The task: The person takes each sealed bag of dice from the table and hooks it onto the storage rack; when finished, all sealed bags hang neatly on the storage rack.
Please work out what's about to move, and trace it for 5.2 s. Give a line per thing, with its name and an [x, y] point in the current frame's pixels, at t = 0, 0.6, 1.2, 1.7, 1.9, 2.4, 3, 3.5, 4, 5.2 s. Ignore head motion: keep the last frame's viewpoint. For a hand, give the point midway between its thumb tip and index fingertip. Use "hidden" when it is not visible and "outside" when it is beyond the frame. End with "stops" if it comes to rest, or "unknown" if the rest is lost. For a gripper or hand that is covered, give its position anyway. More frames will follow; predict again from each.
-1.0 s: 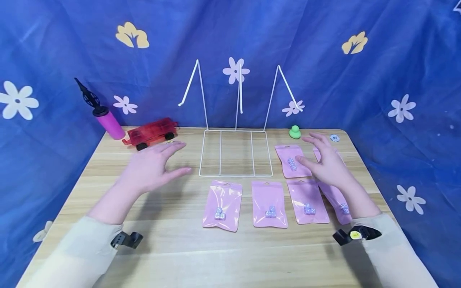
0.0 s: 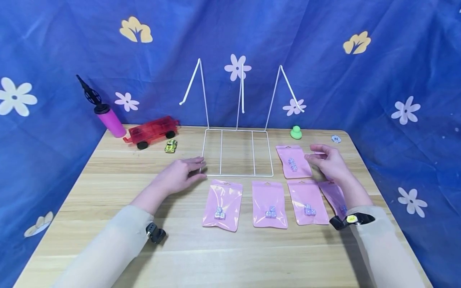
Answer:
pink sealed bag of dice: [294, 161] [294, 161] [293, 161] [294, 160] [294, 160] [296, 153] [309, 149] [317, 147] [314, 139] [297, 133]
right hand: [296, 151] [294, 155] [290, 159] [294, 159] [295, 159] [297, 156] [309, 152] [317, 151] [313, 143] [297, 139]

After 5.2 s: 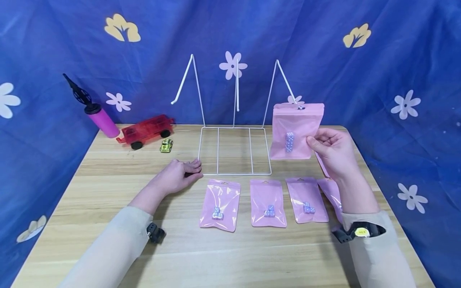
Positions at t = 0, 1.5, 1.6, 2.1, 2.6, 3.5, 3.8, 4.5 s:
pink sealed bag of dice: [296, 131] [287, 116] [286, 113] [282, 103] [279, 97] [280, 92] stops
pink sealed bag of dice: [323, 166] [323, 166] [323, 166] [323, 166] [323, 166] [323, 166] [323, 166] [332, 161]
right hand: [295, 137] [285, 121] [284, 119] [280, 108] [277, 101] [310, 120] [326, 132] [330, 157]

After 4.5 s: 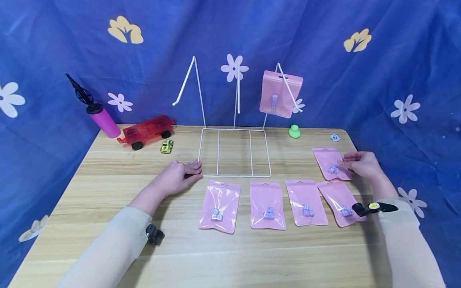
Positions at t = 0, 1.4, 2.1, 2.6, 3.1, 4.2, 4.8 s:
pink sealed bag of dice: [332, 164] [337, 154] [349, 140] [346, 133] [329, 133] [252, 142] [238, 139]
right hand: [330, 160] [335, 155] [343, 142] [341, 135] [324, 134] [256, 144] [243, 142]

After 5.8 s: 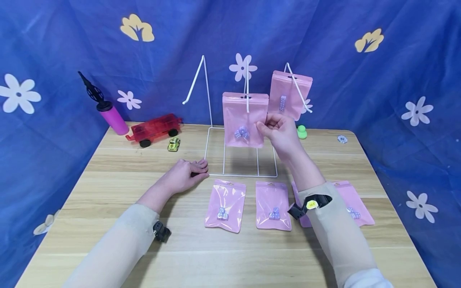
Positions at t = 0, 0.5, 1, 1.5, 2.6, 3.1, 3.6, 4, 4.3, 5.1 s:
pink sealed bag of dice: [245, 120] [247, 108] [246, 100] [246, 97] stops
right hand: [245, 124] [245, 111] [245, 103] [244, 99] [282, 134] [320, 149] [343, 172] [350, 183] [349, 190] [350, 200]

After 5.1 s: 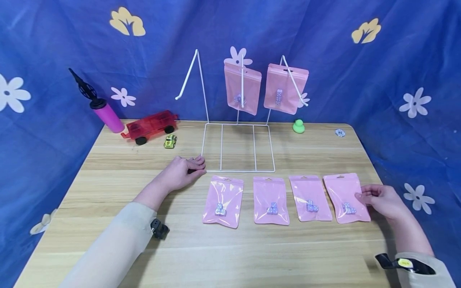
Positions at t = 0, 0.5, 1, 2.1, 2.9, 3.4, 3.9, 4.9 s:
pink sealed bag of dice: [346, 198] [351, 188] [353, 168] [309, 144] [255, 140] [218, 137] [187, 132] [180, 122]
right hand: [347, 195] [352, 188] [356, 168] [311, 143] [263, 139] [228, 139] [200, 133] [187, 123]

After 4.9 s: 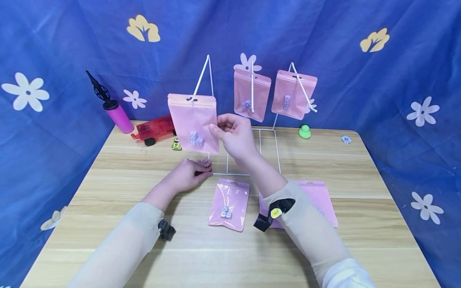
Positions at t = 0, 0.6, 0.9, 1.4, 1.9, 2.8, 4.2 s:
pink sealed bag of dice: [194, 124] [200, 108] [203, 101] [205, 92] stops
right hand: [198, 125] [202, 110] [205, 102] [206, 93] [208, 97] [244, 137] [317, 182]

